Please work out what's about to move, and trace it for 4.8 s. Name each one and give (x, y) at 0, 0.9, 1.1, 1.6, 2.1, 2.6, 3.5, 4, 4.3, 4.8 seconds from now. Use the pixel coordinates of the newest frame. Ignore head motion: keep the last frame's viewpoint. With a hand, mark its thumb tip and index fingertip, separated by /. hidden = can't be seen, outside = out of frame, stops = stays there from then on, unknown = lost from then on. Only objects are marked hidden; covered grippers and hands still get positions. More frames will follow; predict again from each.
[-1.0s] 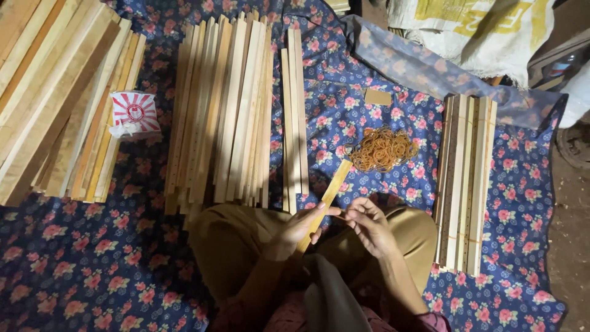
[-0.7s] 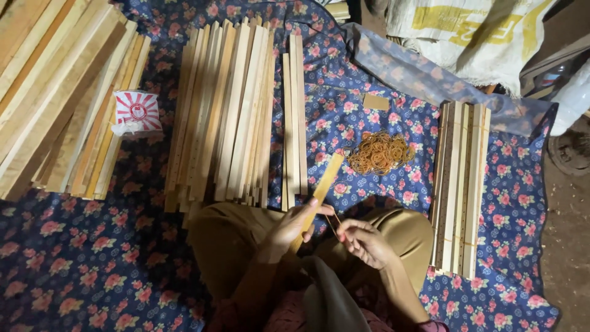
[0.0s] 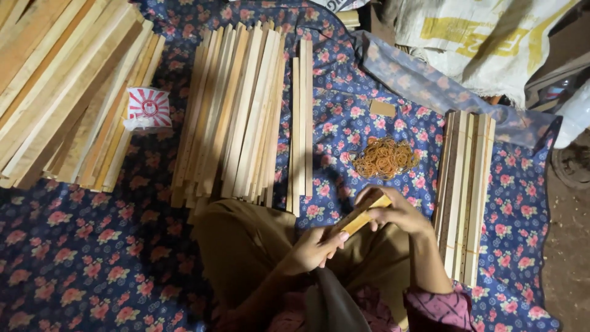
bundle of drilled wooden slats: (347, 228) (353, 231) (355, 247) (337, 241) (347, 227) (332, 231) (336, 223) (340, 217) (347, 208) (351, 213)
orange rubber band: hidden hidden (375, 221) (357, 226) (395, 209) (437, 190) hidden hidden hidden hidden
left hand: (344, 232)/(340, 246) (341, 243)/(337, 258) (346, 263)/(340, 269) (320, 239)/(320, 273) (342, 234)/(334, 251) (312, 255)/(298, 241) (327, 239)/(306, 228) (331, 231)/(312, 219) (304, 220)/(304, 228) (340, 232)/(324, 219)
right hand: (371, 210)/(360, 201) (378, 215)/(383, 185) (365, 215)/(356, 201) (365, 230)/(367, 193) (394, 202)/(378, 164) (491, 157)/(479, 161) (455, 165)/(443, 172) (462, 162)/(444, 162) (454, 162)/(440, 165) (453, 169)/(431, 169)

